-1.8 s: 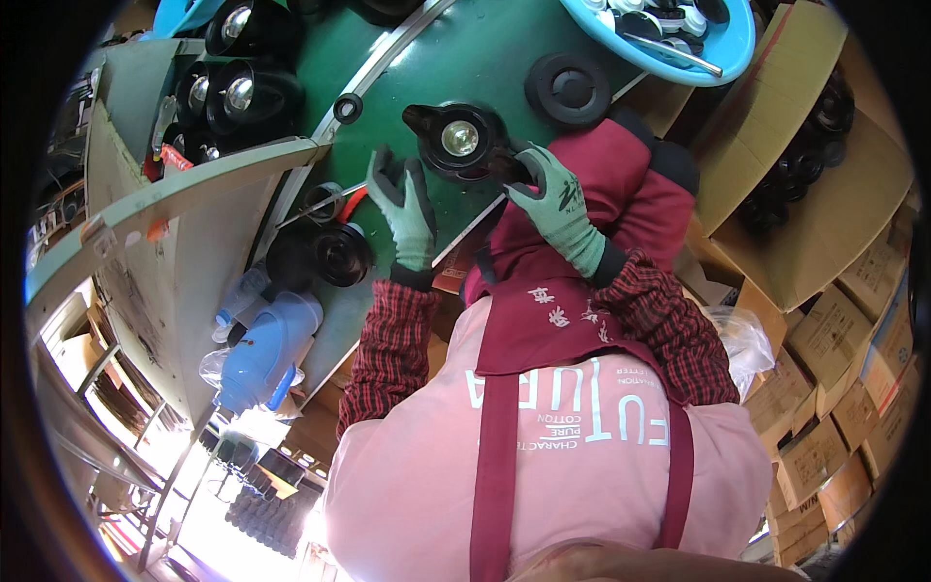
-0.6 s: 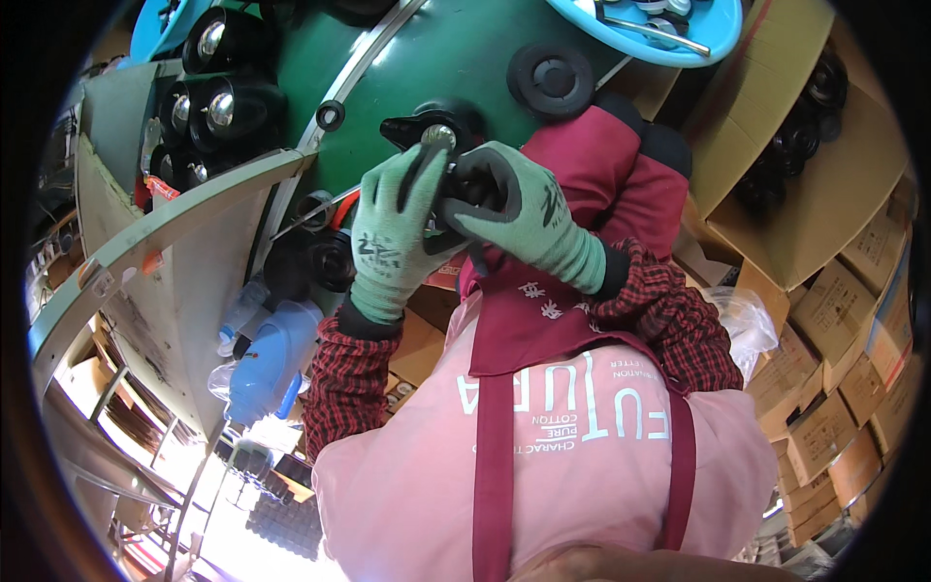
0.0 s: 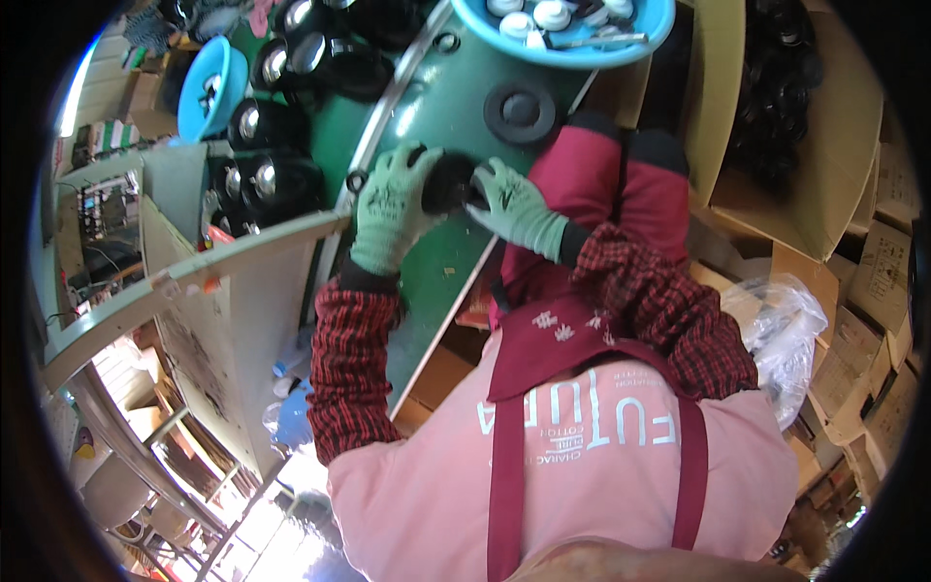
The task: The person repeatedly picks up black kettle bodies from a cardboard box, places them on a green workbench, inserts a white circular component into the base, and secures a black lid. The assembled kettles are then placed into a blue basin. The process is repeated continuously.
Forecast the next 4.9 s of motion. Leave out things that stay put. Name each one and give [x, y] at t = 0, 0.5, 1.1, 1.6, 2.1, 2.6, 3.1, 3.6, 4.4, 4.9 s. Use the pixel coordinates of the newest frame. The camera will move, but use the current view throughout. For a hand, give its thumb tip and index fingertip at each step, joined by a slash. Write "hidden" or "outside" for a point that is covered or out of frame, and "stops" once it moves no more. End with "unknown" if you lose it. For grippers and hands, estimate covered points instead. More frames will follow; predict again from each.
black kettle body: [445, 182] [435, 182] [440, 184] [429, 180] [440, 180] [446, 185] [369, 161] [325, 111] stops
black kettle body: [282, 183] [282, 183] [282, 183] [282, 183] [282, 183] [282, 183] [282, 183] [282, 171] [455, 238] [531, 237]
black and white kettle lid: hidden hidden hidden hidden hidden hidden [318, 161] [287, 107] stops
left hand: [447, 207]/[438, 151] [430, 212]/[417, 152] [426, 202]/[436, 150] [399, 209]/[412, 126] [421, 210]/[414, 152] [437, 223]/[424, 154] [339, 186]/[336, 131] [300, 165]/[274, 151] [453, 281]/[438, 238] [504, 280]/[503, 248]
right hand: [470, 206]/[478, 181] [459, 205]/[467, 183] [463, 202]/[473, 178] [461, 204]/[471, 180] [464, 206]/[472, 182] [476, 205]/[477, 177] [452, 191]/[448, 145] [503, 232]/[500, 211] [520, 260]/[494, 227] [605, 260]/[604, 213]

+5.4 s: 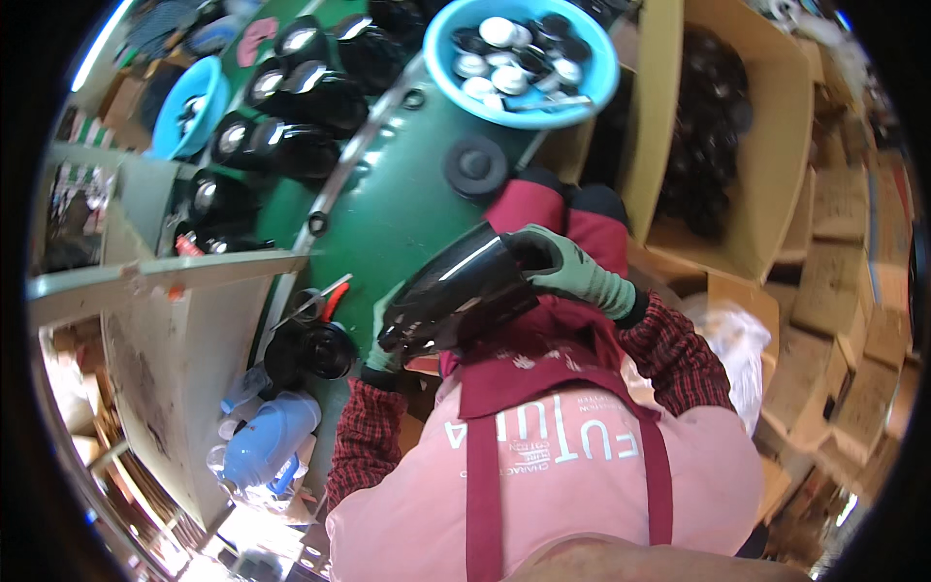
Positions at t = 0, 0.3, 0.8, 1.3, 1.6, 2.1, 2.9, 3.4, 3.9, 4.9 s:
black kettle body: [458, 292] [446, 266] [465, 238] [464, 284] [482, 274] [504, 265] [511, 285] [512, 276] [519, 297] [578, 292]
left hand: [435, 314]/[434, 283] [454, 318]/[447, 293] [458, 307]/[450, 285] [429, 292]/[414, 251] [414, 286]/[413, 252] [423, 271]/[412, 231] [443, 284]/[431, 232] [435, 287]/[423, 239] [444, 298]/[446, 246] [551, 348]/[560, 286]
right hand: [526, 273]/[507, 242] [467, 182]/[462, 129] [478, 154]/[463, 119] [511, 301]/[508, 195] [529, 257]/[517, 190] [531, 225]/[514, 185] [554, 212]/[511, 200] [575, 235]/[556, 190] [557, 248]/[536, 208] [570, 285]/[566, 241]

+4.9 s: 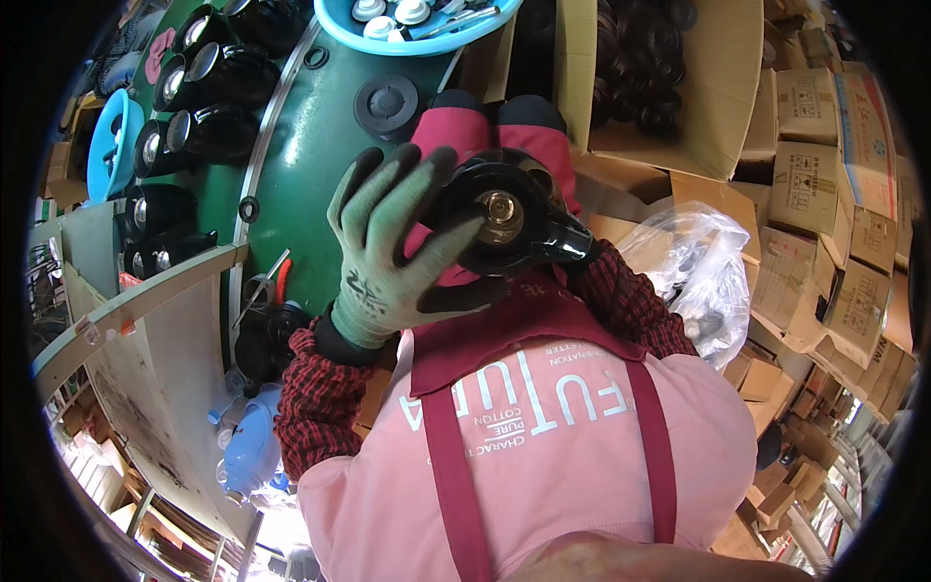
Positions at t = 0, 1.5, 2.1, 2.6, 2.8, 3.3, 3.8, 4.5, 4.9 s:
black kettle body: [502, 214] [507, 179] [489, 168] [514, 170] [506, 167] [500, 178] [497, 186] stops
metal T-handle socket wrench: [458, 22] [458, 22] [459, 9] [511, 123] [499, 122] [496, 140] hidden hidden [488, 153]
round black kettle base cap: hidden [526, 144] [496, 159] [511, 164] [495, 161] [498, 167] hidden hidden [489, 184]
left hand: [485, 283]/[469, 212] [503, 242]/[473, 164] [479, 192]/[451, 126] [492, 141]/[481, 124] [480, 137]/[478, 117] [468, 158]/[484, 133] [524, 69]/[518, 48] [483, 163]/[474, 149] [454, 171]/[468, 151]
right hand: [508, 207]/[495, 161] [529, 138]/[514, 121] [481, 19]/outside [532, 121]/[512, 104] [522, 138]/[505, 108] [545, 103]/[523, 105] [470, 190]/[447, 169] [459, 105]/[454, 99] [487, 162]/[488, 137]

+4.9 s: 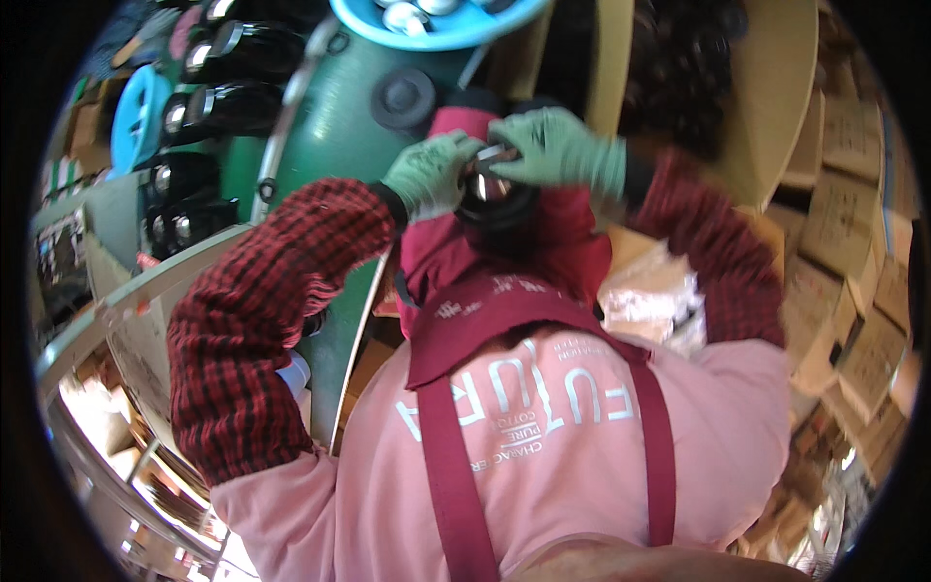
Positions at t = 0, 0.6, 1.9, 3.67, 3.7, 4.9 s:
black kettle body: [498, 204] [498, 204] [507, 192] [412, 242] [393, 239] [323, 189]
metal T-handle socket wrench: [492, 164] [494, 179] [528, 77] [447, 9] stops
round black kettle base cap: [496, 192] [492, 210] [526, 191] [436, 236] [419, 230] hidden
left hand: [462, 176]/[478, 156] [465, 179]/[498, 161] [512, 242]/[513, 173] [457, 297]/[402, 230] [444, 293]/[378, 226] [356, 231]/[306, 201]
right hand: [495, 170]/[499, 143] [510, 211]/[523, 211] [495, 35]/[499, 53] [436, 195]/[414, 169] [426, 179]/[400, 158] [367, 207]/[380, 161]

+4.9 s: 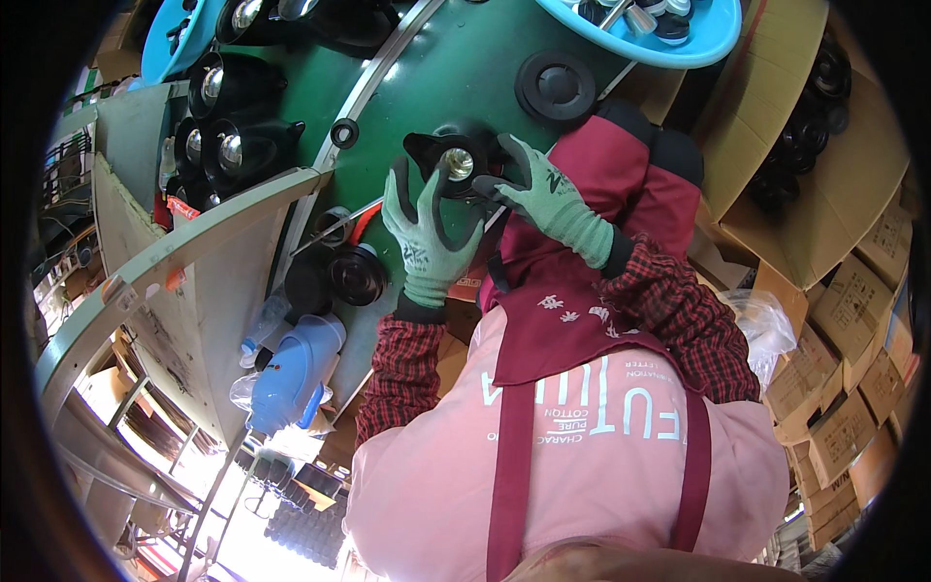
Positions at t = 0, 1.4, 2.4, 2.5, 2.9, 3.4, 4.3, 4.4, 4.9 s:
black kettle body: [458, 160] [445, 128] [465, 131] [465, 131] [442, 113] [441, 111] [446, 126] [447, 122] [460, 138]
black and white kettle lid: hidden [683, 20] [547, 244] [524, 252] [426, 111] hidden hidden hidden hidden
left hand: [470, 213]/[427, 167] [435, 166]/[423, 127] [528, 254]/[476, 154] [498, 240]/[457, 158] [442, 125]/[414, 63] [439, 128]/[407, 69] [410, 146]/[434, 83] [411, 147]/[433, 76] [423, 153]/[472, 104]
right hand: [489, 190]/[508, 138] [655, 33]/[665, 20] [521, 194]/[481, 214] [521, 204]/[484, 227] [462, 146]/[485, 101] [457, 126]/[465, 105] [459, 123]/[462, 103] [460, 122]/[462, 100] [489, 127]/[475, 102]

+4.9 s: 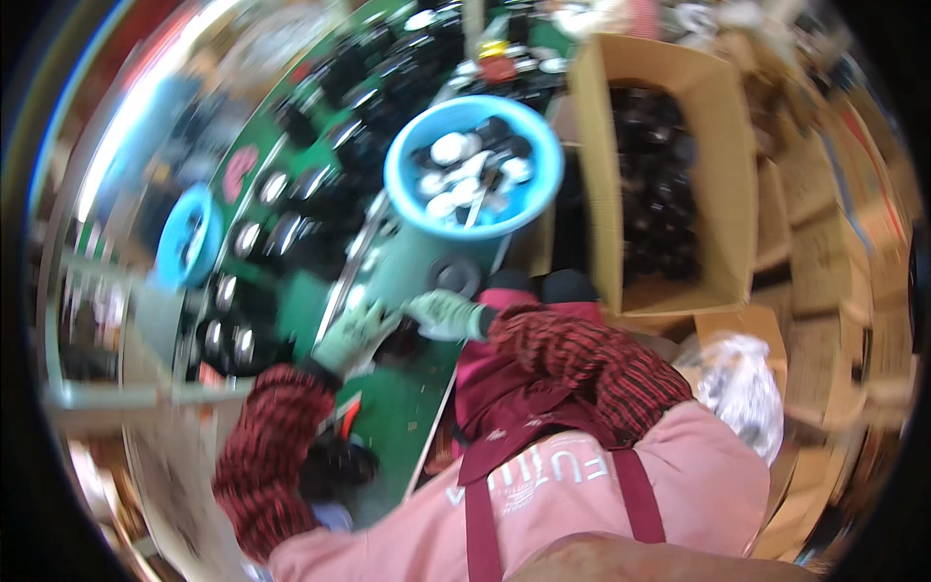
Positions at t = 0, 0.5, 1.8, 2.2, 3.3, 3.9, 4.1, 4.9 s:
black kettle body: [396, 338] [394, 353] [286, 290] stops
black kettle body: [258, 349] [258, 349] [336, 345] [441, 356] [523, 376] [534, 383] [526, 381] [423, 388]
left hand: [376, 356]/[398, 312] [386, 380]/[386, 326] [336, 366]/[323, 338] [395, 376]/[379, 339] [494, 393]/[474, 352] [500, 405]/[499, 379] [479, 405]/[475, 377] [426, 410]/[414, 398]
right hand: [422, 329]/[407, 313] [420, 338]/[405, 320] [431, 382]/[418, 339] [481, 362]/[463, 332] [575, 351]/[555, 338] [584, 370]/[574, 339] [565, 355]/[551, 327] [601, 222]/[622, 185]

